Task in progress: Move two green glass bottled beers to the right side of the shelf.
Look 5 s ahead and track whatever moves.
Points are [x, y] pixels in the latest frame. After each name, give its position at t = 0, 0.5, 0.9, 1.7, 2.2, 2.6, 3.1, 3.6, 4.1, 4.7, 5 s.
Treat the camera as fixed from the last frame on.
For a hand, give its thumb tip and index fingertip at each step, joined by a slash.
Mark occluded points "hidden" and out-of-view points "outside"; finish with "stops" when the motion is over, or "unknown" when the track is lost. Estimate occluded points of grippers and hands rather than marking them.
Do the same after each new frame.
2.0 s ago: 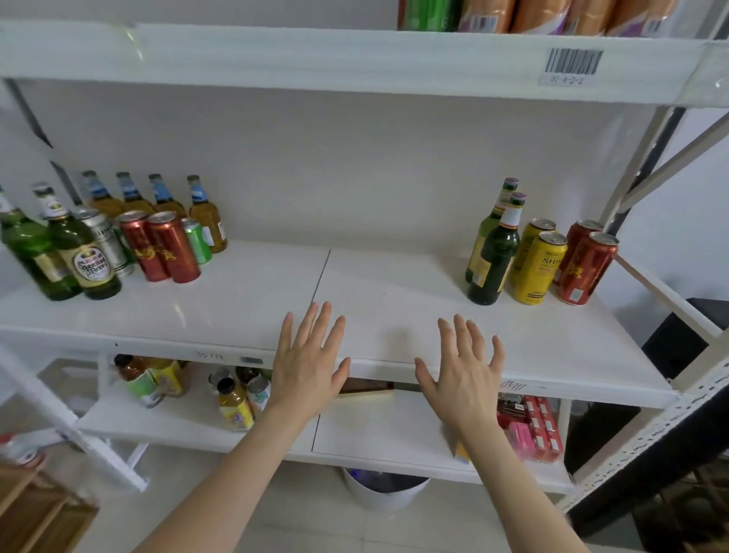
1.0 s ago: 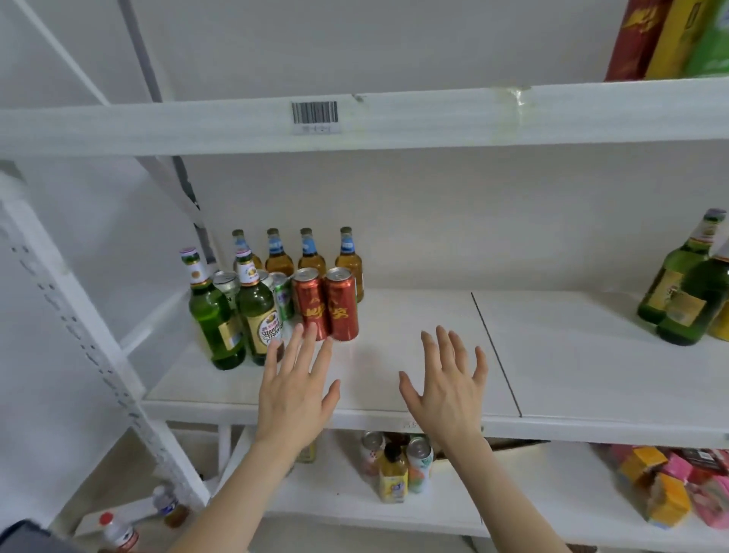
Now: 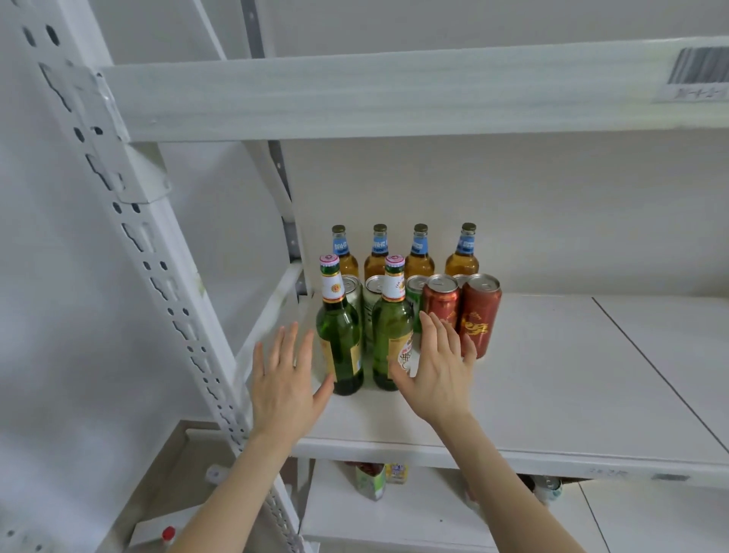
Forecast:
green glass beer bottle: [339, 335] [339, 333] [344, 338] [342, 403] [467, 430] [679, 481] outside outside outside outside outside
green glass beer bottle: [393, 331] [393, 329] [394, 334] [438, 402] [593, 438] outside outside outside outside outside outside
left hand: [331, 372]/[305, 337] [360, 366]/[338, 335] [369, 374]/[344, 338] [362, 452]/[350, 401] [499, 491]/[462, 416] outside/[643, 464] outside outside outside outside outside
right hand: [394, 351]/[425, 318] [379, 342]/[397, 318] [381, 350]/[397, 323] [428, 391]/[433, 366] [580, 425]/[570, 396] outside outside outside outside outside outside

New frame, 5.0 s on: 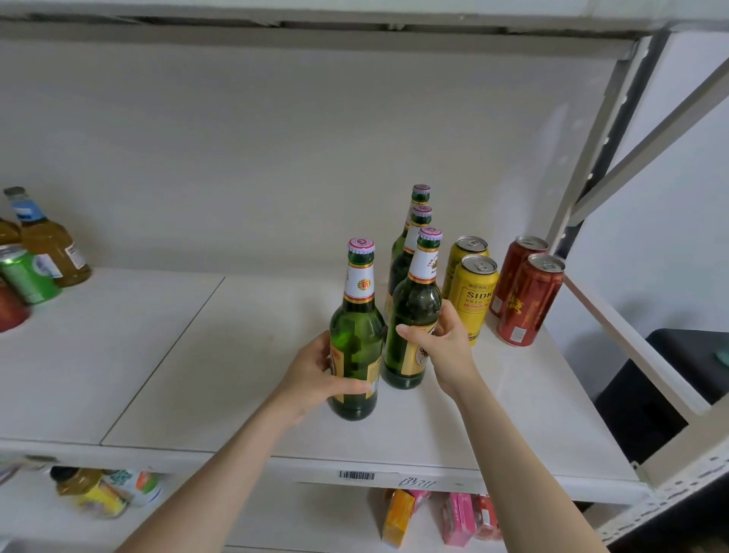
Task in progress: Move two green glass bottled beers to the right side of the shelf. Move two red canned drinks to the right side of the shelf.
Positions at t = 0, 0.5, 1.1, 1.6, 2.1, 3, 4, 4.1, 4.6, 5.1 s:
green glass beer bottle: [357, 339] [359, 337] [419, 356] stops
tall red drink can: [9, 308] [9, 308] [9, 308] [9, 308] [9, 308] [9, 308] [9, 308] [9, 308] [9, 308] [11, 289]
left hand: [372, 388]/[361, 341] [375, 386]/[364, 345] [422, 415]/[400, 370] [420, 404]/[398, 366] [363, 420]/[343, 371] [116, 470]/[137, 420] outside outside outside outside
right hand: [397, 332]/[414, 305] [400, 331]/[423, 306] [484, 361]/[480, 353] [495, 384]/[490, 371] [481, 424]/[503, 405] [262, 486]/[318, 447] outside outside outside outside/[4, 259]

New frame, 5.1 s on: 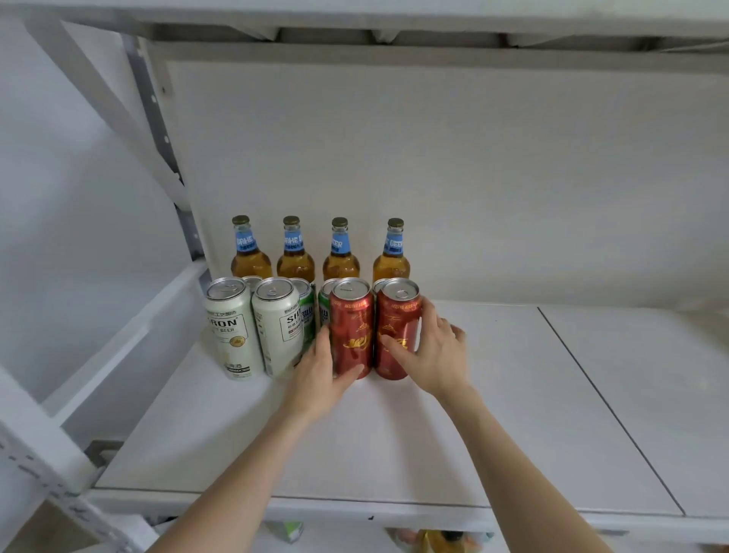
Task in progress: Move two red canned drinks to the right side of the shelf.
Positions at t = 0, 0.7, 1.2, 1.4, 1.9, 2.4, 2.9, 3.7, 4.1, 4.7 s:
tall red drink can: [351, 328] [350, 345] [341, 395] [348, 432] [428, 492] [593, 500] outside outside outside outside
tall red drink can: [398, 330] [408, 342] [427, 385] [450, 425] [558, 505] outside outside outside outside outside
left hand: [365, 365]/[332, 317] [368, 373]/[346, 335] [366, 435]/[341, 382] [366, 474]/[347, 417] [444, 535]/[417, 456] [609, 539]/[553, 455] outside/[700, 443] outside outside outside
right hand: [385, 333]/[416, 298] [393, 335]/[409, 308] [410, 366]/[427, 340] [432, 401]/[451, 372] [532, 468]/[550, 428] outside/[706, 446] outside outside outside outside

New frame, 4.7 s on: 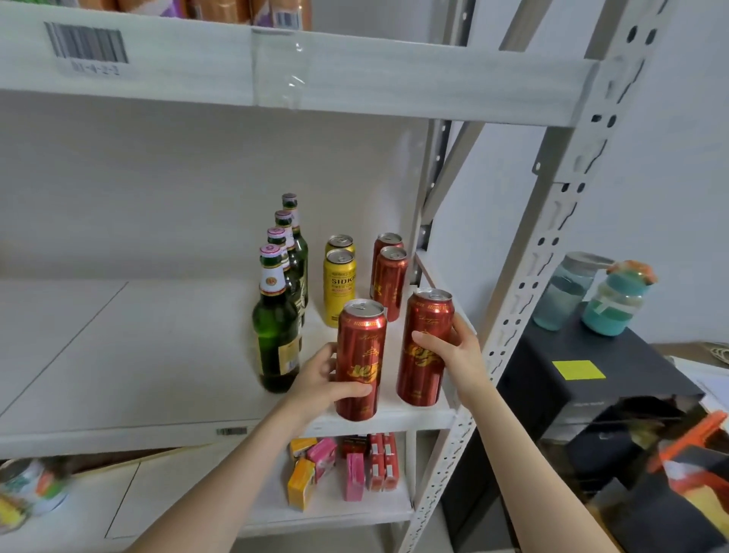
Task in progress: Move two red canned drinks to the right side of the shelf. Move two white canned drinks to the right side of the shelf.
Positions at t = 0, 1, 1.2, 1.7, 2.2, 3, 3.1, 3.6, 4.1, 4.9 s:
tall red drink can: [360, 359] [358, 320] [357, 320] [360, 328] [394, 339] [398, 327] stops
tall red drink can: [425, 347] [394, 304] [394, 304] [393, 305] [391, 288] stops
left hand: [369, 390]/[358, 351] [367, 343]/[356, 313] [367, 342]/[354, 311] [368, 353]/[357, 322] [399, 369]/[384, 332] [397, 354]/[380, 329] [390, 355]/[373, 332] [345, 381]/[338, 359] [230, 429]/[224, 395] outside
right hand: [411, 334]/[426, 310] [380, 301]/[400, 279] [381, 300]/[402, 279] [393, 309]/[410, 292] [425, 350]/[427, 334] [427, 353]/[424, 336] [427, 352]/[424, 337] [414, 372]/[435, 353] [338, 417]/[372, 384] [64, 420]/[123, 373]

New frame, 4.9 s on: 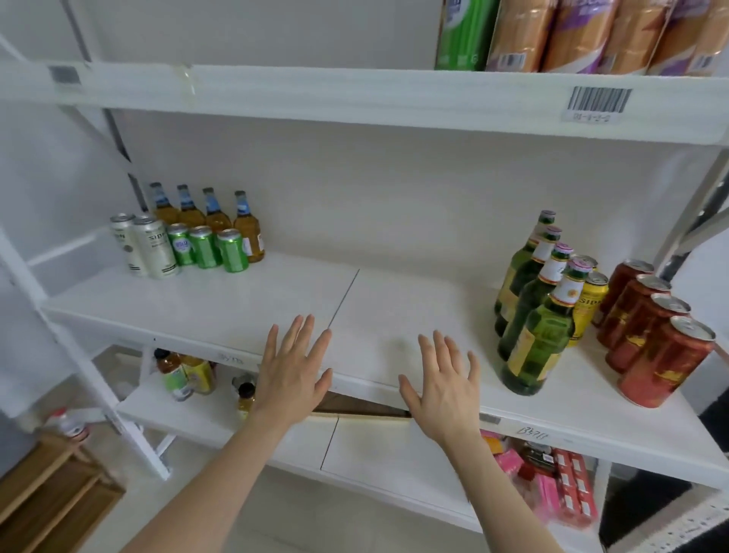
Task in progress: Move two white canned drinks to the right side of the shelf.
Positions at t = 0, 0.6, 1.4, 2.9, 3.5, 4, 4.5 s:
tall white beer can: [129, 244] [129, 244] [129, 244] [130, 246] [104, 249] [65, 261] [75, 280]
tall white beer can: [156, 246] [156, 246] [156, 246] [155, 247] [146, 257] [122, 276] [142, 299]
left hand: [325, 376]/[322, 337] [215, 318]/[216, 285] [100, 278]/[100, 250] [128, 259]/[144, 245] [100, 257]/[123, 253] [65, 269]/[89, 261] [67, 287]/[108, 279]
right hand: [403, 372]/[426, 346] [273, 324]/[304, 304] [146, 275]/[181, 262] [143, 243]/[164, 232] [144, 242]/[158, 240] [119, 255]/[139, 254] [144, 277]/[162, 276]

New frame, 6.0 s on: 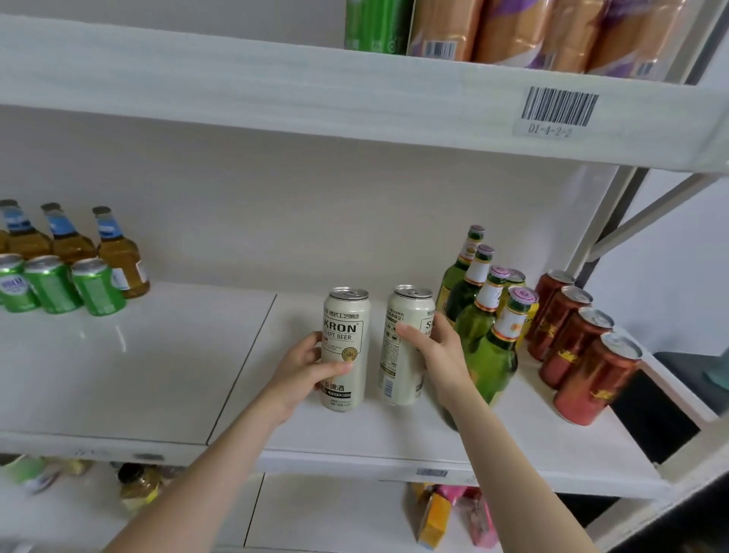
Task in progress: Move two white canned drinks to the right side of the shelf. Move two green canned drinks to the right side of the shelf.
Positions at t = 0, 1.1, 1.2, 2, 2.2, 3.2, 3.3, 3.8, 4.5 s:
tall white beer can: [344, 349] [357, 305] [357, 306] [361, 318] [369, 329] [395, 320] stops
tall white beer can: [406, 344] [392, 297] [392, 297] [394, 286] stops
left hand: [354, 367]/[345, 340] [360, 326]/[354, 304] [360, 326]/[353, 304] [365, 339]/[355, 317] [371, 351]/[362, 326] [398, 347]/[380, 327] [392, 351]/[377, 330] [337, 360]/[326, 346] [236, 463]/[227, 431]
right hand: [394, 327]/[406, 318] [382, 292]/[397, 283] [381, 293]/[395, 282] [396, 320]/[414, 308] [399, 335]/[415, 321] [416, 349]/[422, 335] [417, 350]/[422, 337] [400, 374]/[418, 359] [347, 454]/[373, 416]

